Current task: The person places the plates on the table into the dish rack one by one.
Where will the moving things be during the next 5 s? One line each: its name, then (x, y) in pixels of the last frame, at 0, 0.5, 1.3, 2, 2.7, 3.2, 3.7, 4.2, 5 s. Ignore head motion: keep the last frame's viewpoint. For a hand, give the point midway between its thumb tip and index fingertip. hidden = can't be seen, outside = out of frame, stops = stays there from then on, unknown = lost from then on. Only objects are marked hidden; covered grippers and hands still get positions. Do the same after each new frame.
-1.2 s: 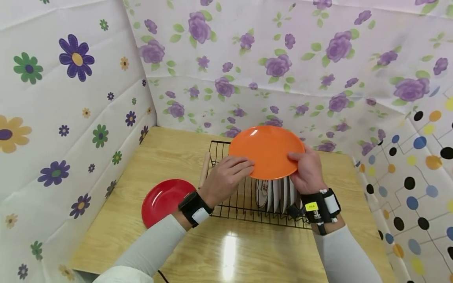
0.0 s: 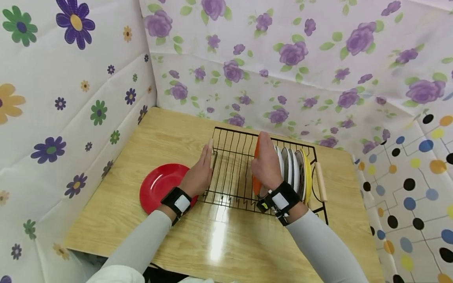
orange plate: (257, 167) (258, 179) (268, 175) stops
red plate: (167, 189) (167, 189) (167, 189) (171, 188) (177, 156) (236, 149) (263, 153) (245, 147) (245, 169)
left hand: (210, 156) (209, 157) (196, 166) (179, 203) (179, 172) (225, 166) (248, 170) (212, 156) (205, 162)
right hand: (257, 145) (253, 150) (322, 185) (313, 191) (314, 191) (326, 181) (289, 142) (263, 132) (244, 141)

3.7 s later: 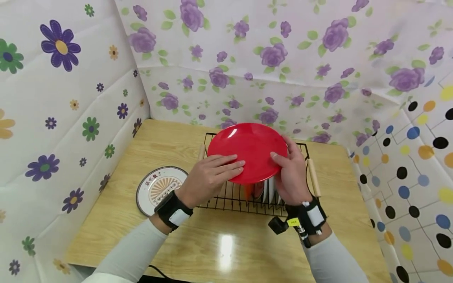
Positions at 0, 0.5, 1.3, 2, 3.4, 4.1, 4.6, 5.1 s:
red plate: (248, 153) (230, 149) (235, 171) (230, 174) (228, 183) stops
white plate with sunburst print: (164, 191) (164, 191) (164, 191) (164, 191) (184, 150) (240, 155) (229, 140) (215, 158)
left hand: (236, 171) (202, 161) (198, 168) (187, 186) (178, 168) (227, 172) (215, 163) (190, 174)
right hand: (274, 141) (249, 134) (233, 144) (225, 148) (307, 186) (315, 176) (253, 125) (213, 135)

